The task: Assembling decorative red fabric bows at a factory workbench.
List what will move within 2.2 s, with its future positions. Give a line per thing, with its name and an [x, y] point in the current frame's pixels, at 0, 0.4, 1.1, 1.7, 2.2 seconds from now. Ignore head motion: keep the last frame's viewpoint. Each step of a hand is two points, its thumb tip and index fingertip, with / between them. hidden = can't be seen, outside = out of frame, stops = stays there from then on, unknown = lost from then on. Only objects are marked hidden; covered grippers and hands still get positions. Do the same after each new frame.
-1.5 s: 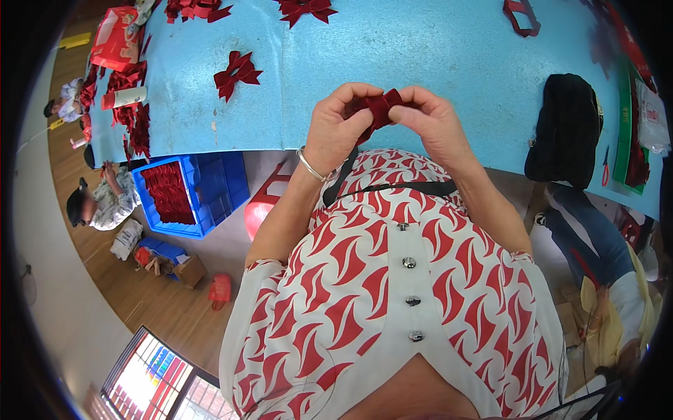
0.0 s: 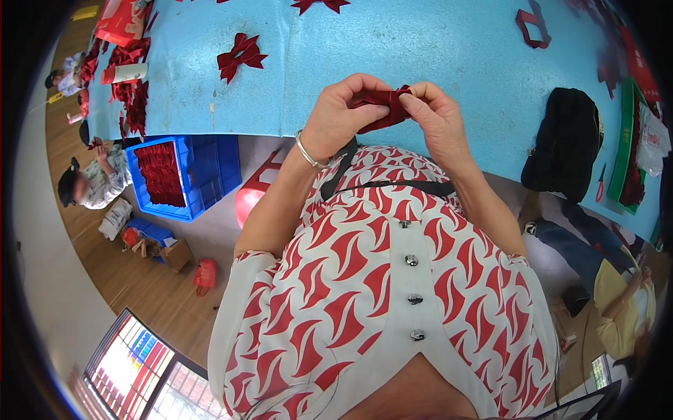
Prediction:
dark red fabric bow: [387, 107] [386, 110] [370, 109] [382, 101] [379, 113]
left hand: [386, 111]/[389, 90] [379, 98]/[386, 93] [365, 94]/[374, 90] [367, 94]/[375, 89] [370, 105]/[376, 101]
right hand: [411, 93]/[405, 103] [414, 94]/[406, 97] [400, 107]/[398, 102] [420, 97]/[420, 93] [408, 98]/[404, 96]

